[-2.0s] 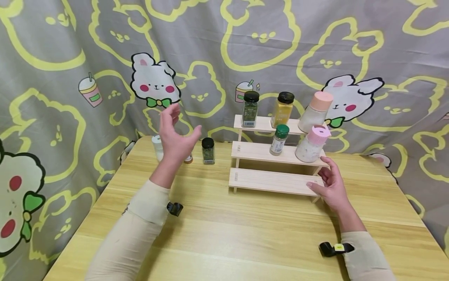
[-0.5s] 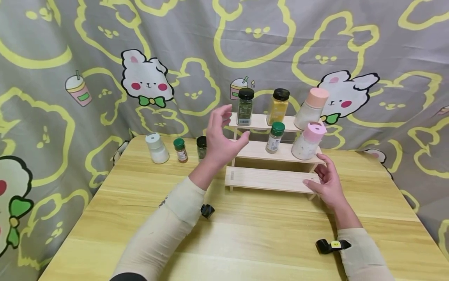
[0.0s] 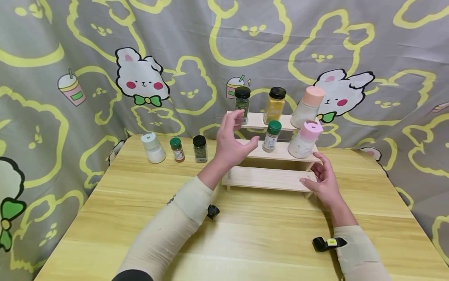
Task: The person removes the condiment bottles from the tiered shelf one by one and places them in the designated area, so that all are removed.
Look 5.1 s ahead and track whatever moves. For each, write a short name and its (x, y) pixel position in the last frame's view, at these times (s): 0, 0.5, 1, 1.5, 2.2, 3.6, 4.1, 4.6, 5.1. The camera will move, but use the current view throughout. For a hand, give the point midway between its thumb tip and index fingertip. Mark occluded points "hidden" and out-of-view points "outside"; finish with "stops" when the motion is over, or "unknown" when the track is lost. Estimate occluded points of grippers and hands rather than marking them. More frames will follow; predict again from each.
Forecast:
small green-capped shaker with white label: (272, 137) (272, 137) (272, 136) (272, 135) (272, 135) (233, 128) (213, 135) (204, 145) (201, 154)
left hand: (252, 124) (266, 133) (271, 137) (273, 137) (273, 134) (234, 127) (214, 135) (206, 145) (202, 154)

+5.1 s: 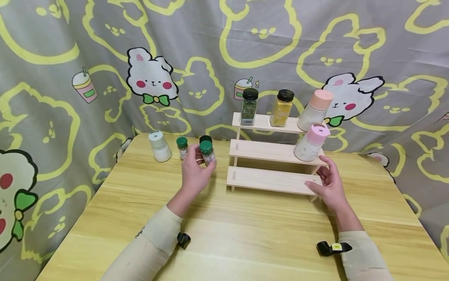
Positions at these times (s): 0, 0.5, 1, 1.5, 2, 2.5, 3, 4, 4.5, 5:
small green-capped shaker with white label: (208, 154) (205, 159) (205, 163) (205, 166) stops
left hand: (209, 153) (205, 159) (205, 164) (205, 167) (205, 167) (208, 159) (222, 150) (264, 147) (282, 146) (295, 149)

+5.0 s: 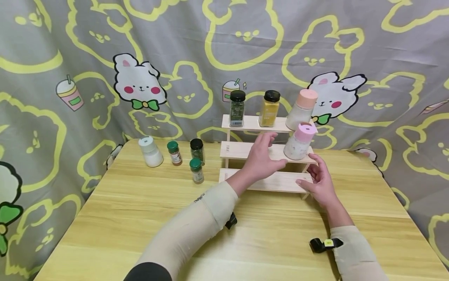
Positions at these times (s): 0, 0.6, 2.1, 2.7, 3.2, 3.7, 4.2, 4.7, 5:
glass seasoning jar with pink flip lid: (300, 142) (300, 141) (302, 140) (296, 136) (271, 130) (243, 125) (218, 126) (192, 131) (184, 137)
left hand: (283, 148) (295, 146) (301, 144) (295, 140) (272, 134) (244, 129) (218, 130) (192, 133) (183, 138)

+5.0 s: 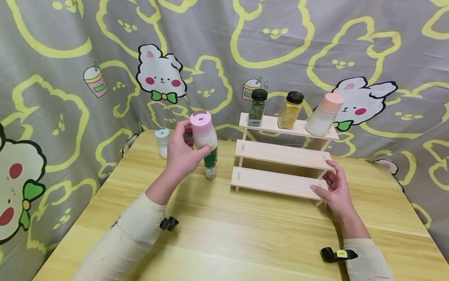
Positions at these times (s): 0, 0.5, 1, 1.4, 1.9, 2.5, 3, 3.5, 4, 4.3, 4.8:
glass seasoning jar with pink flip lid: (203, 132) (190, 141) (186, 149) (187, 156) (188, 162) (188, 166) (188, 167) (194, 165) stops
left hand: (203, 133) (189, 143) (185, 153) (185, 159) (185, 164) (184, 168) (184, 165) (187, 154) (196, 137) (205, 131) (222, 121)

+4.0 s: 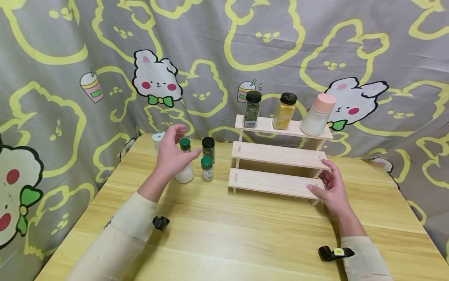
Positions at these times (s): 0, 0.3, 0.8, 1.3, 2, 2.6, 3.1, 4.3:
large square black-capped jar of green herbs: (252, 109) (252, 109) (252, 109) (252, 109) (252, 109) (252, 109) (252, 108) (243, 103)
left hand: (192, 139) (200, 133) (217, 123) (232, 117) (247, 111) (252, 110) (253, 109) (244, 104)

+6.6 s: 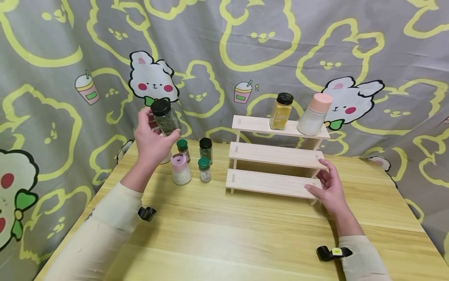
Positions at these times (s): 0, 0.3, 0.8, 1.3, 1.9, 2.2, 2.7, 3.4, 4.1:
large square black-capped jar of green herbs: (165, 117) (159, 125) (153, 135) (149, 146) (150, 158) (152, 161) (152, 166) stops
left hand: (166, 119) (160, 125) (153, 135) (147, 147) (149, 159) (149, 162) (149, 167) (149, 167) (149, 149)

